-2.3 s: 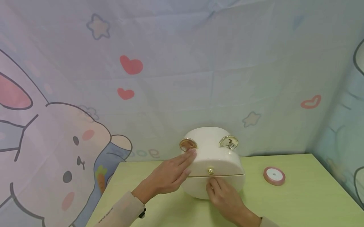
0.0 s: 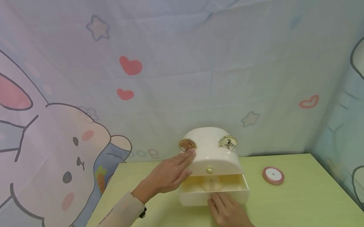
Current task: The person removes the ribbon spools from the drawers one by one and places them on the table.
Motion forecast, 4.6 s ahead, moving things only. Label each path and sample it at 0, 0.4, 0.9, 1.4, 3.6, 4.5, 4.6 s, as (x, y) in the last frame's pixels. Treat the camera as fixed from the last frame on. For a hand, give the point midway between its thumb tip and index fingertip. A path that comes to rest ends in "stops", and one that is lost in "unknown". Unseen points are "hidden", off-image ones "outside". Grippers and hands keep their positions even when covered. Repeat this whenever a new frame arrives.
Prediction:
white middle drawer with gold knob: (213, 190) (214, 193) (214, 195) (214, 198) (215, 202) stops
right hand: (209, 195) (208, 200) (207, 208) (206, 216) (206, 220) (216, 198) (216, 197)

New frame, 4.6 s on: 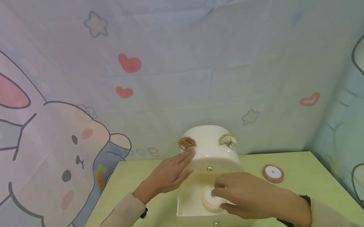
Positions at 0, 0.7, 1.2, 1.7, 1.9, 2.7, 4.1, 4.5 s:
pale yellow ribbon spool: (214, 199) (214, 199) (214, 199) (213, 199) (212, 198) (210, 197) (225, 189) hidden
right hand: (216, 196) (215, 197) (205, 194) (209, 198) (210, 199) (210, 200) (220, 190) unknown

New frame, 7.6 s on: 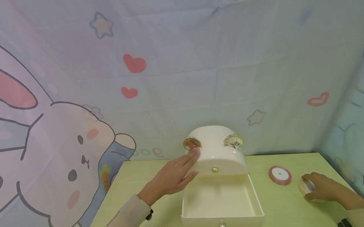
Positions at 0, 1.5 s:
right hand: (295, 183) (274, 171)

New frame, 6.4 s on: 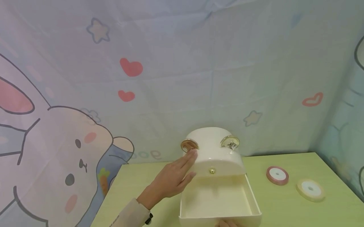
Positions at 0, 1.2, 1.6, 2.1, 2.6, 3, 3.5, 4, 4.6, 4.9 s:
white middle drawer with gold knob: hidden (216, 192) (216, 189) (215, 186) (215, 184) stops

